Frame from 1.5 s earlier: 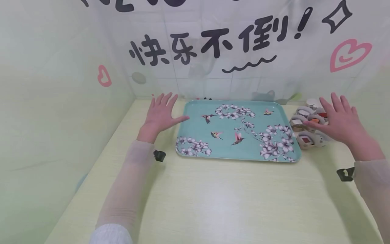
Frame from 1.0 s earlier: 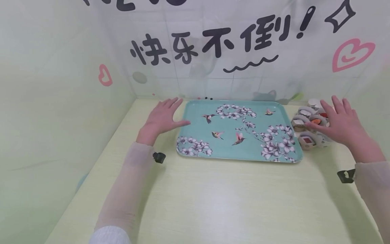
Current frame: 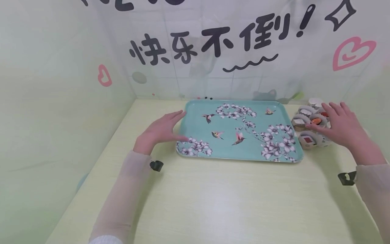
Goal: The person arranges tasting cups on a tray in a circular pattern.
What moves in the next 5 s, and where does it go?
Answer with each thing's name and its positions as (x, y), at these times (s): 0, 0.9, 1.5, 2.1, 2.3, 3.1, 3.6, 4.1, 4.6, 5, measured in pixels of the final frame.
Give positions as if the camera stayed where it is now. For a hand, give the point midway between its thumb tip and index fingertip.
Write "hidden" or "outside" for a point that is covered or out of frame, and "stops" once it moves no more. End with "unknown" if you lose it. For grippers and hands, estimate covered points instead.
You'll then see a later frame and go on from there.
left hand: (182, 126) (178, 138) stops
right hand: (309, 114) (309, 117) (315, 115) (327, 115) (329, 117) (334, 127) (333, 131) (333, 133) (329, 137) (329, 138)

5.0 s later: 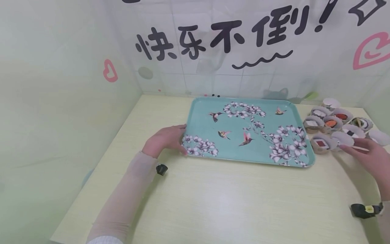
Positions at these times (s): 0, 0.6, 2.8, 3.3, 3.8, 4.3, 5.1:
small white tasting cup: (341, 141) (342, 141) hidden (352, 133) (352, 131) (349, 130) (337, 124)

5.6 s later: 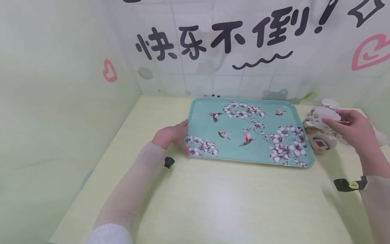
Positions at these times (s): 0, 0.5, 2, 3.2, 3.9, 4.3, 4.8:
small white tasting cup: (325, 117) (316, 114) (289, 105) (276, 102) (268, 100) (260, 99) (249, 101)
right hand: (322, 117) (316, 113) (288, 103) (273, 99) (264, 98) (256, 97) (246, 100)

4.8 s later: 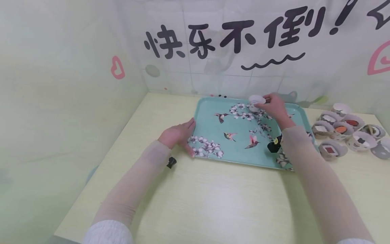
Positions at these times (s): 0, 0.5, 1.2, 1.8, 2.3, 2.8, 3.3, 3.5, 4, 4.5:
right hand: (254, 101) (250, 103) (255, 104) (260, 107) (261, 111) (267, 117) (273, 121) (276, 122) (284, 124) (294, 125)

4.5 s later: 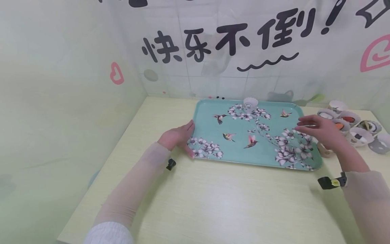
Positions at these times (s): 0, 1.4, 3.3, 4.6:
right hand: (291, 124) (322, 129) (326, 141) (325, 143)

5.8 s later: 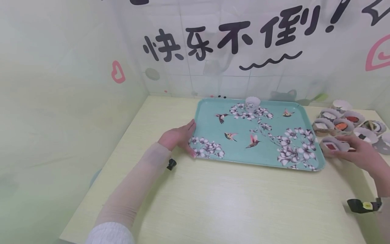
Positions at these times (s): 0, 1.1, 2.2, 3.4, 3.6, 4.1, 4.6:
tasting cup with a red and white packet: (332, 147) (335, 144) (328, 138) (316, 131) (313, 130) (307, 125) (301, 121)
right hand: (328, 144) (331, 142) (323, 137) (309, 128) (309, 127) (304, 122) (296, 117)

